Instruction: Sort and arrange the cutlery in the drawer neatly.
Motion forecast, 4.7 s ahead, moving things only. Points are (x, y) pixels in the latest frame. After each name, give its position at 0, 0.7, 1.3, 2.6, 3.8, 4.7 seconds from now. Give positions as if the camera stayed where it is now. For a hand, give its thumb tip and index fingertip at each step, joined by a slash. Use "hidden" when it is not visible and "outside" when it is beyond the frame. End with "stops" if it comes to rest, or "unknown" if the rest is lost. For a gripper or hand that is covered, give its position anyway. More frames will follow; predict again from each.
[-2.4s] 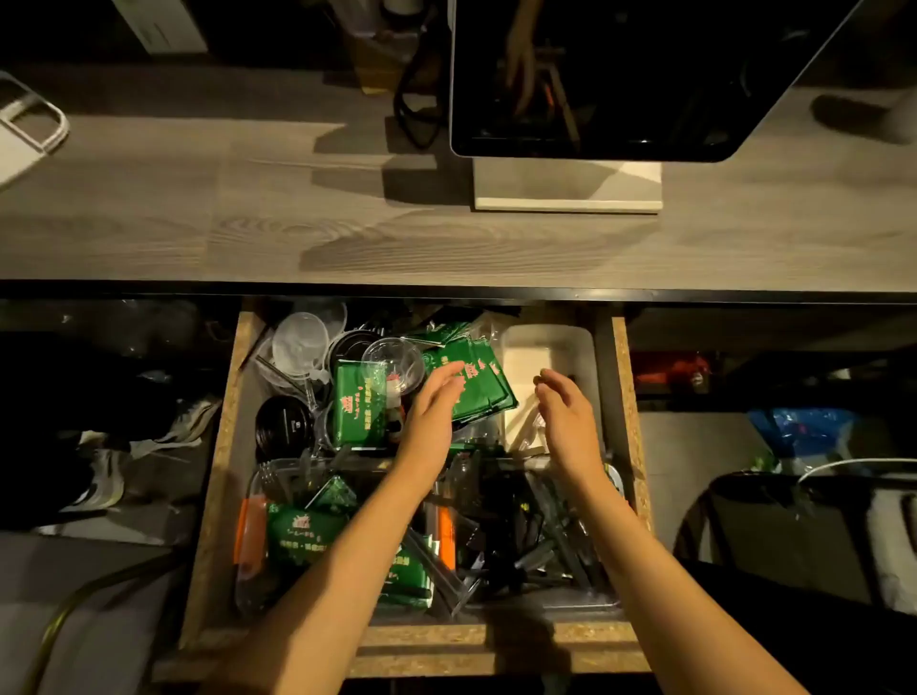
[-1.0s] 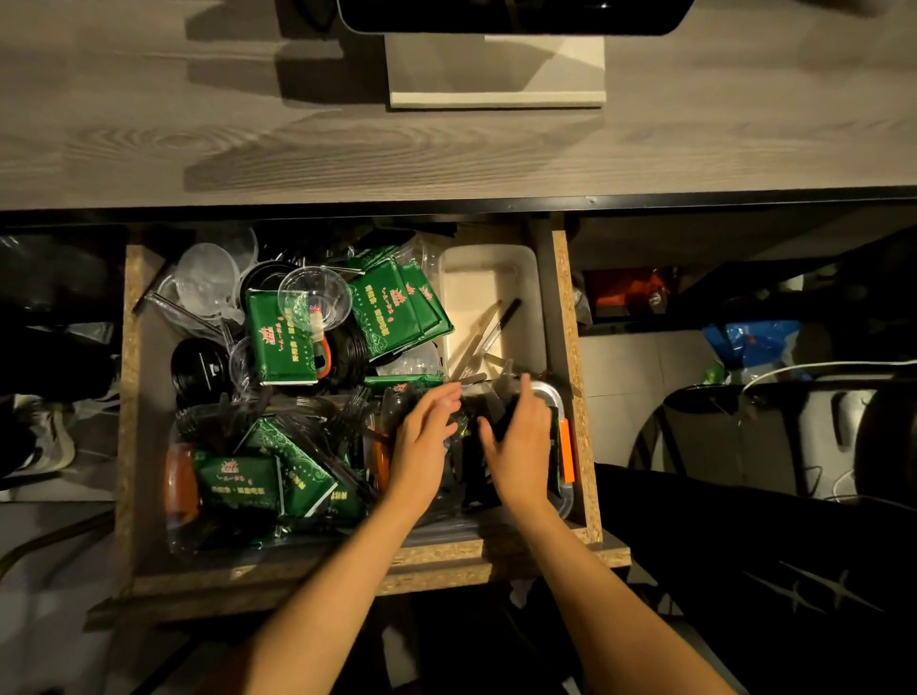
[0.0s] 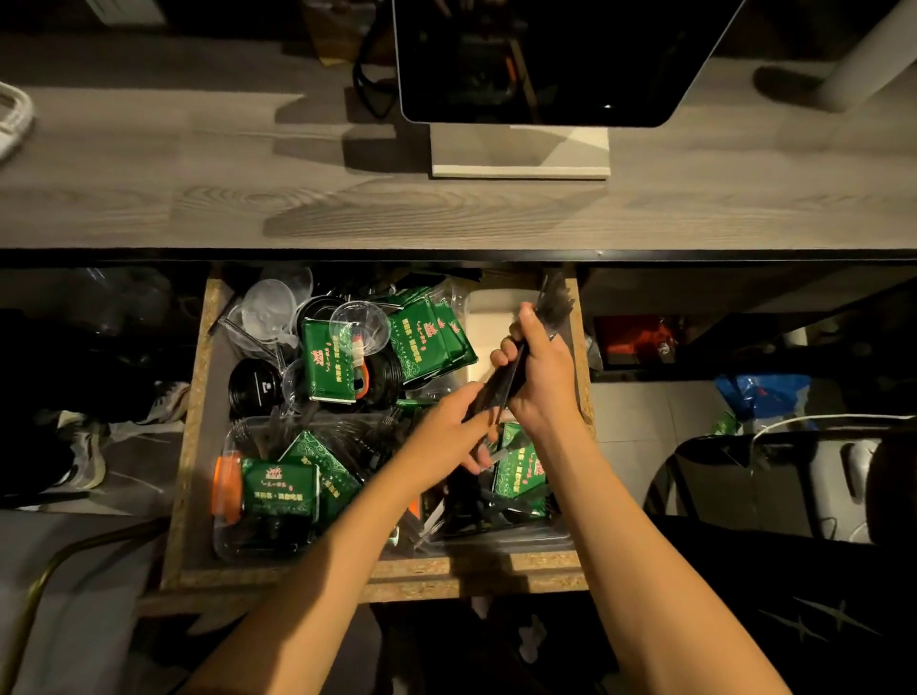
bundle of dark plastic forks and knives: (519, 355) (353, 416) (286, 553) (390, 481) (396, 454) (397, 456)
left hand: (502, 410)/(505, 390) (380, 444)/(396, 456) (390, 520)/(368, 535) (415, 456)/(425, 469) (422, 427)/(433, 436) (446, 425)/(429, 423)
right hand: (518, 310)/(519, 319) (416, 301)/(434, 264) (361, 372)/(359, 382) (459, 454)/(465, 456) (494, 390)/(485, 402) (470, 348)/(453, 340)

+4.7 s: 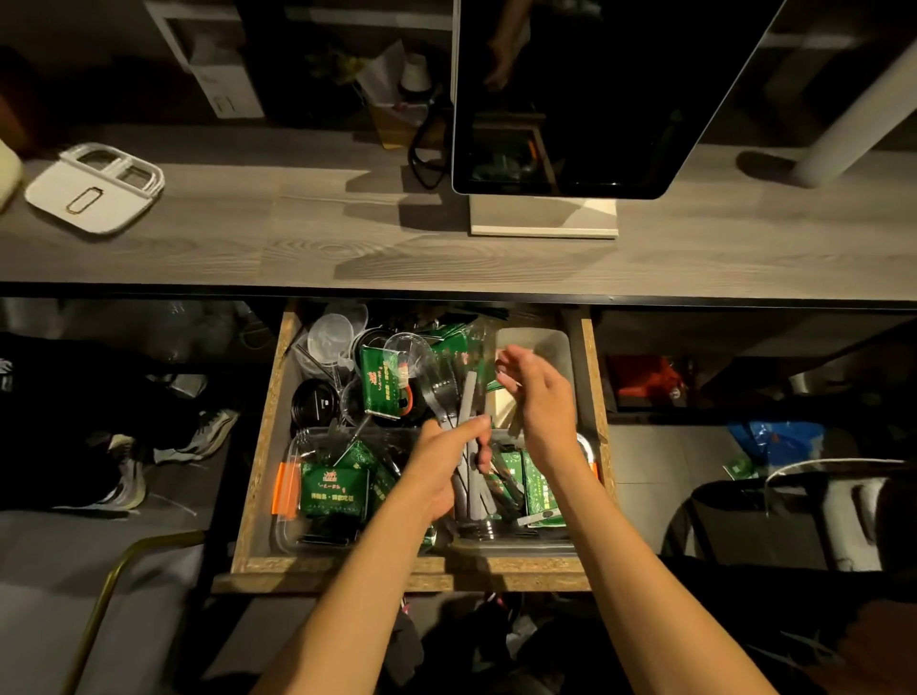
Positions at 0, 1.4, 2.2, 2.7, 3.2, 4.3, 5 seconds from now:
bundle of dark plastic forks and knives: (458, 437) (461, 387) (472, 386) (452, 394) (367, 293) (505, 436) (468, 380)
left hand: (493, 421)/(475, 424) (493, 397)/(465, 389) (512, 399)/(507, 404) (502, 401)/(485, 416) (398, 255)/(402, 259) (538, 468)/(533, 463) (493, 386)/(492, 397)
right hand: (514, 357)/(500, 352) (537, 336)/(523, 321) (519, 272)/(558, 244) (473, 278)/(450, 280) (513, 319)/(443, 329) (488, 383)/(491, 380) (539, 387)/(540, 398)

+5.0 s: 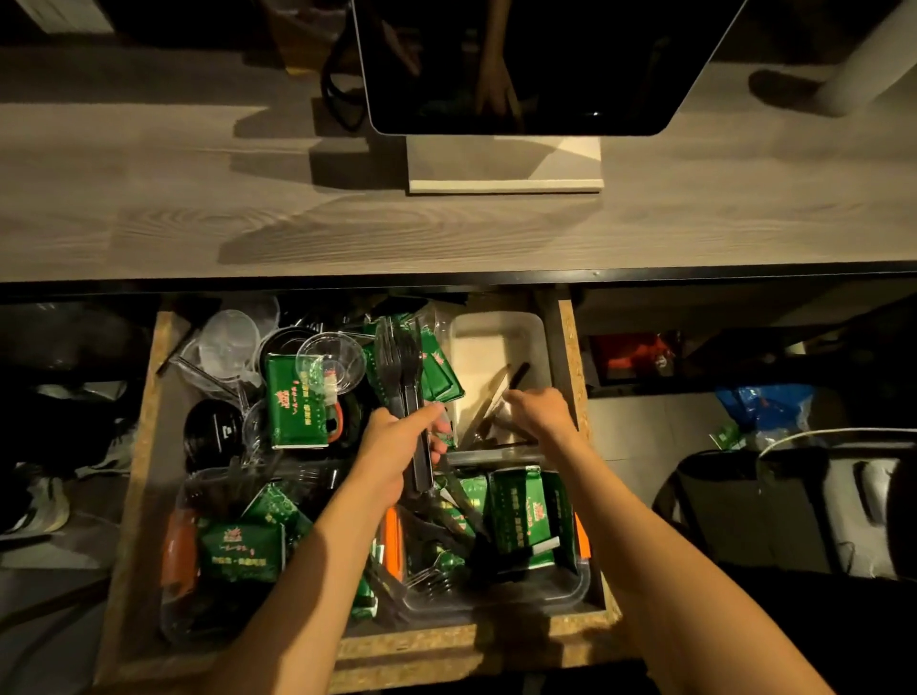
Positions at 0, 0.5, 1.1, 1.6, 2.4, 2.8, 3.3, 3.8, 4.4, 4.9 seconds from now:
bundle of dark plastic forks and knives: (407, 401) (400, 395) (433, 388) (481, 429) (503, 458) (407, 385) (409, 380) (410, 392) (475, 384) (477, 368)
silver table knife: (484, 404) (496, 396) (510, 364) (517, 423) hidden hidden hidden hidden hidden hidden
translucent dark fork: hidden hidden hidden hidden hidden hidden (488, 424) (490, 370) (590, 447) (610, 430)
left hand: (442, 406)/(440, 423) (434, 399)/(431, 410) (478, 395)/(466, 405) (510, 432)/(534, 438) (538, 488)/(535, 493) (449, 383)/(437, 397) (450, 386)/(441, 406) (455, 393)/(455, 417) (514, 364)/(539, 357) (522, 345)/(542, 345)
right hand: (506, 391)/(508, 406) (484, 399)/(490, 404) (511, 335)/(482, 331) (520, 364)/(495, 351) (482, 409)/(486, 388) (507, 392)/(511, 385) (468, 435)/(479, 452) (526, 360)/(523, 388) (573, 428)/(566, 468) (621, 396)/(594, 436)

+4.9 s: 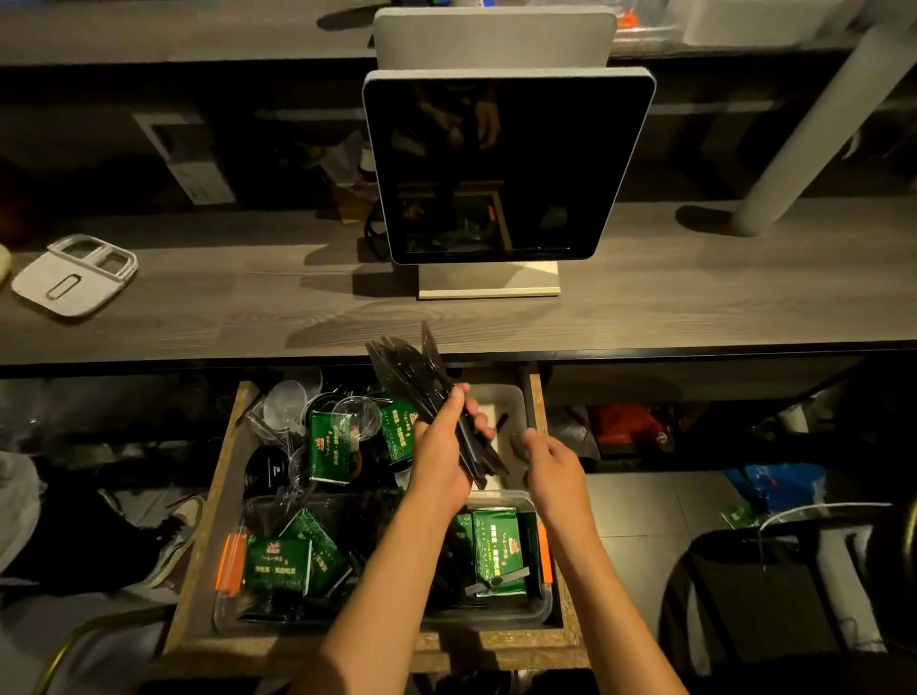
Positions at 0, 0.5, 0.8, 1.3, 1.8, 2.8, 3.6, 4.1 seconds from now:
bundle of dark plastic forks and knives: (437, 406) (459, 424) (461, 430) (410, 423) (414, 411) (486, 438) (487, 421) (484, 435)
translucent dark fork: (521, 447) (518, 418) (489, 456) hidden hidden hidden hidden hidden
left hand: (465, 392)/(476, 392) (491, 421)/(476, 429) (491, 431)/(467, 437) (440, 422)/(428, 441) (440, 412)/(433, 423) (506, 464)/(506, 461) (461, 427)/(469, 439) (463, 423)/(477, 447)
right hand: (529, 426)/(510, 450) (528, 371)/(498, 386) (503, 390)/(493, 384) (492, 426)/(491, 424) (483, 449)/(488, 452) (468, 408)/(480, 403) (481, 395)/(491, 385) (492, 451)/(488, 453)

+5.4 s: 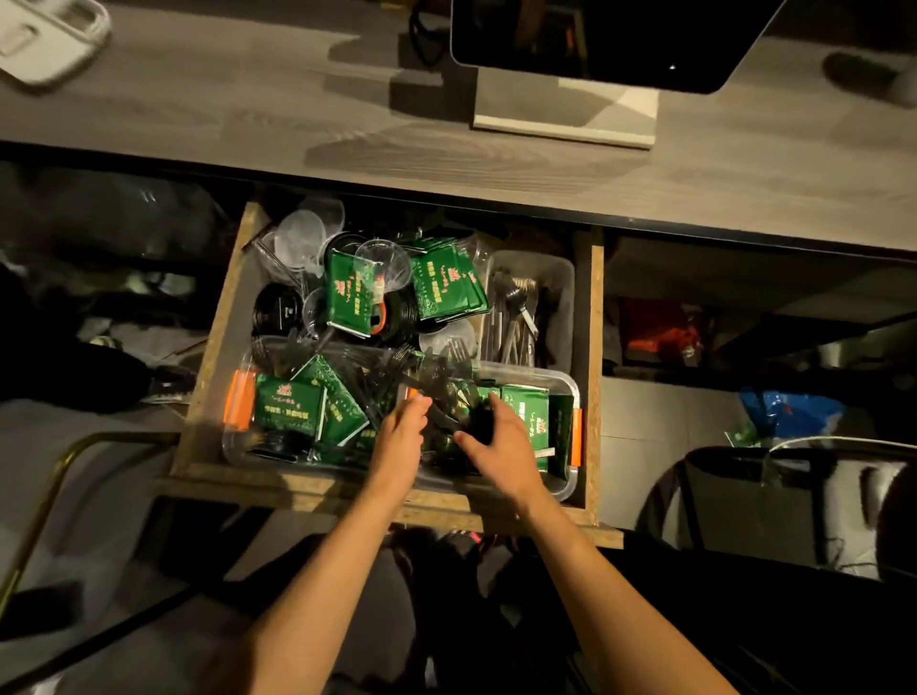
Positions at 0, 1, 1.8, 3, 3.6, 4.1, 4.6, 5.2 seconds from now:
bundle of black plastic cutlery: (456, 401) (572, 399) (526, 434) (476, 401) (442, 389) (335, 400) (324, 397) (397, 378)
left hand: (429, 389)/(446, 397) (497, 400)/(502, 389) (539, 450)/(558, 441) (501, 404)/(514, 400) (477, 400)/(488, 415) (368, 400)/(358, 429) (355, 391)/(340, 421) (425, 377)/(423, 405)
right hand: (454, 432)/(487, 395) (572, 377)/(571, 371) (543, 392)/(511, 419) (526, 436)/(518, 426) (537, 408)/(497, 401) (420, 401)/(458, 382) (403, 378)/(426, 373) (559, 333)/(542, 343)

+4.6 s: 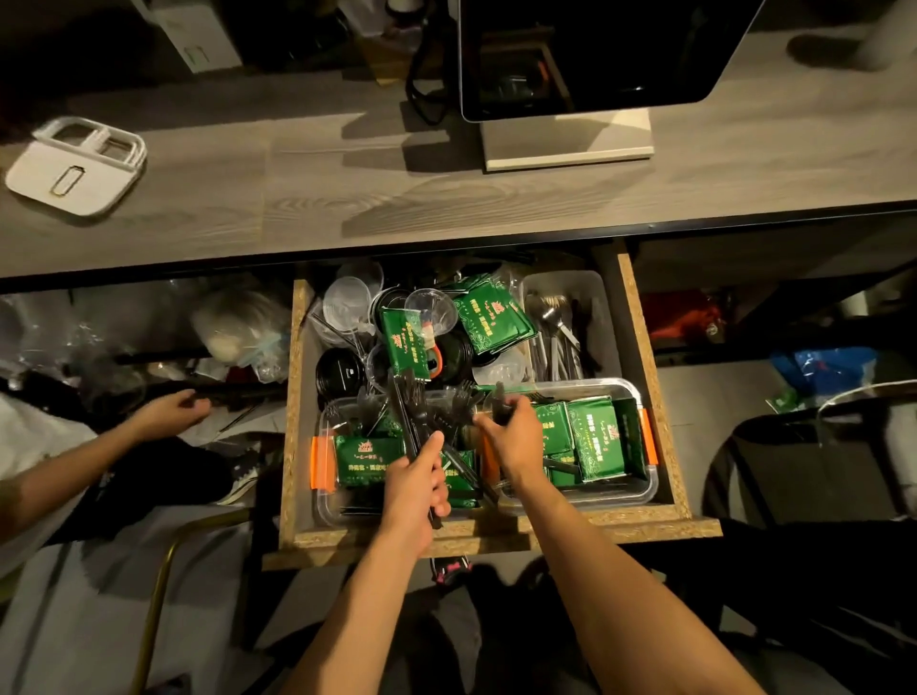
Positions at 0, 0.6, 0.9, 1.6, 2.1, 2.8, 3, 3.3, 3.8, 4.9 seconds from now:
bundle of black plastic cutlery: (417, 447) (484, 416) (569, 424) (669, 478) (608, 507) (405, 497) (398, 493) (407, 480) (498, 449) (591, 442)
translucent dark plastic knife: hidden hidden hidden hidden hidden hidden (461, 427) (465, 410) (552, 389) (705, 344)
left hand: (443, 436)/(437, 467) (510, 410)/(513, 436) (604, 423)/(589, 438) (688, 460)/(694, 504) (636, 486)/(632, 491) (419, 447)/(413, 458) (413, 447)/(406, 460) (428, 445)/(406, 454) (512, 415)/(516, 418) (627, 425)/(645, 429)
right hand: (475, 415)/(494, 405) (630, 346)/(616, 358) (633, 343)/(629, 361) (678, 365)/(690, 337) (589, 399)/(577, 399) (448, 464)/(472, 418) (453, 451)/(472, 434) (482, 434)/(489, 441) (552, 426)/(534, 437) (721, 381)/(710, 413)

